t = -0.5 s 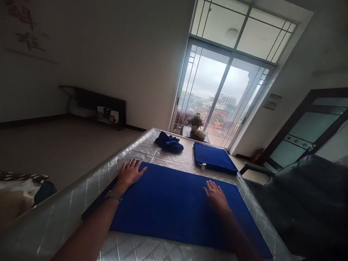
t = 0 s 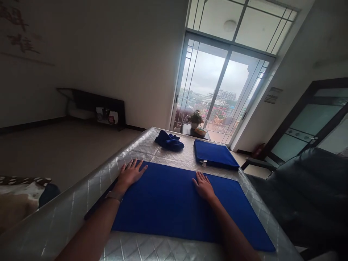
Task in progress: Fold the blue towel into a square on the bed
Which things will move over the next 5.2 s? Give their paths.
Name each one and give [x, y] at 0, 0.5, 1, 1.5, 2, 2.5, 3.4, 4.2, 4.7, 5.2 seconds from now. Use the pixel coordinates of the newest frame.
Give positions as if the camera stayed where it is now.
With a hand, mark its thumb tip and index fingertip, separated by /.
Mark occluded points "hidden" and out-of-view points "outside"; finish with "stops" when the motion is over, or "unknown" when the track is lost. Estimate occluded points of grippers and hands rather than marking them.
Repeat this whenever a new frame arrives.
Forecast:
left hand: [147, 166]/[142, 160] [146, 166]/[141, 160] [145, 168]/[141, 161] [188, 178]/[188, 171] [164, 171]/[160, 164] [146, 167]/[141, 159] [145, 166]/[140, 159] [142, 166]/[139, 159] [154, 168]/[154, 161] [184, 185]/[179, 173]
right hand: [193, 179]/[196, 172] [230, 185]/[233, 180] [230, 185]/[233, 180] [229, 185]/[232, 180] [229, 185]/[232, 180] [229, 185]/[233, 180] [185, 178]/[189, 171] [229, 185]/[233, 181] stops

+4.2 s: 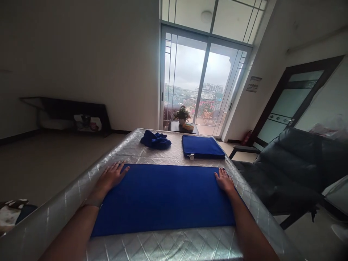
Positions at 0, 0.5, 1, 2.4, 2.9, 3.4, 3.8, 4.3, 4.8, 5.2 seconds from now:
left hand: [127, 169]/[124, 162] [139, 168]/[139, 162] [172, 180]/[167, 170] [129, 175]/[120, 169] [128, 175]/[120, 169] [127, 176]/[120, 169] [132, 174]/[124, 167] [171, 175]/[168, 167] [133, 169]/[128, 162] [132, 167]/[125, 161]
right hand: [216, 173]/[220, 168] [216, 173]/[220, 168] [216, 173]/[220, 168] [213, 173]/[214, 167] [172, 174]/[176, 167] [212, 173]/[216, 168] stops

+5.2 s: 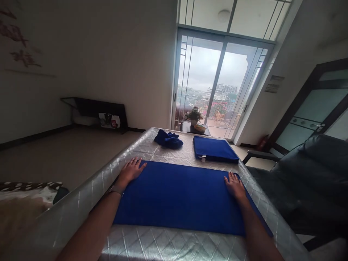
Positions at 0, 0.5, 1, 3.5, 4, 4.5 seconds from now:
left hand: [146, 164]/[140, 158] [146, 164]/[140, 158] [146, 164]/[141, 158] [133, 185]/[128, 174] unknown
right hand: [226, 178]/[230, 173] [186, 180]/[190, 172] [218, 185]/[222, 178] [183, 193]/[188, 182] [238, 203]/[240, 192] [238, 202]/[241, 192]

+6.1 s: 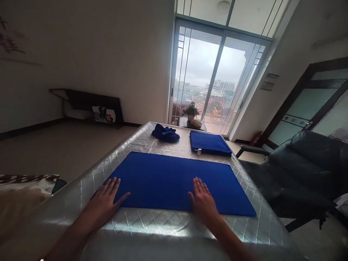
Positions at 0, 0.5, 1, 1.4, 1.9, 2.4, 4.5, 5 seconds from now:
right hand: [189, 192]/[193, 180] [187, 198]/[195, 185] [228, 202]/[235, 192] [228, 204]/[234, 193] [230, 204]/[235, 195] [231, 208]/[231, 199] [189, 177]/[195, 170] [227, 180]/[233, 175]

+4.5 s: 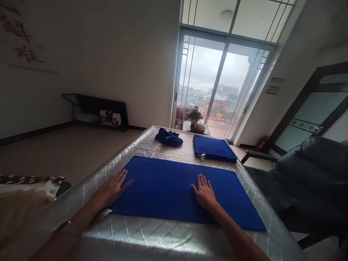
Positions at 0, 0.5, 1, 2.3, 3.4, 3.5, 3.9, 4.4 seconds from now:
right hand: [192, 184]/[199, 176] [232, 189]/[239, 183] stops

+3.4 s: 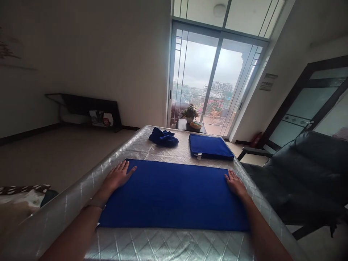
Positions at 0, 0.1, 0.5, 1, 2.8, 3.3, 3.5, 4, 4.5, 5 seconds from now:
left hand: [135, 168]/[127, 161] [135, 168]/[127, 162] [146, 164]/[137, 160] [180, 175]/[179, 166] [136, 163]/[133, 158] [141, 163]/[142, 161] [173, 175]/[176, 173] [263, 241]/[255, 236] [257, 231]/[252, 229] [231, 216]/[231, 215]

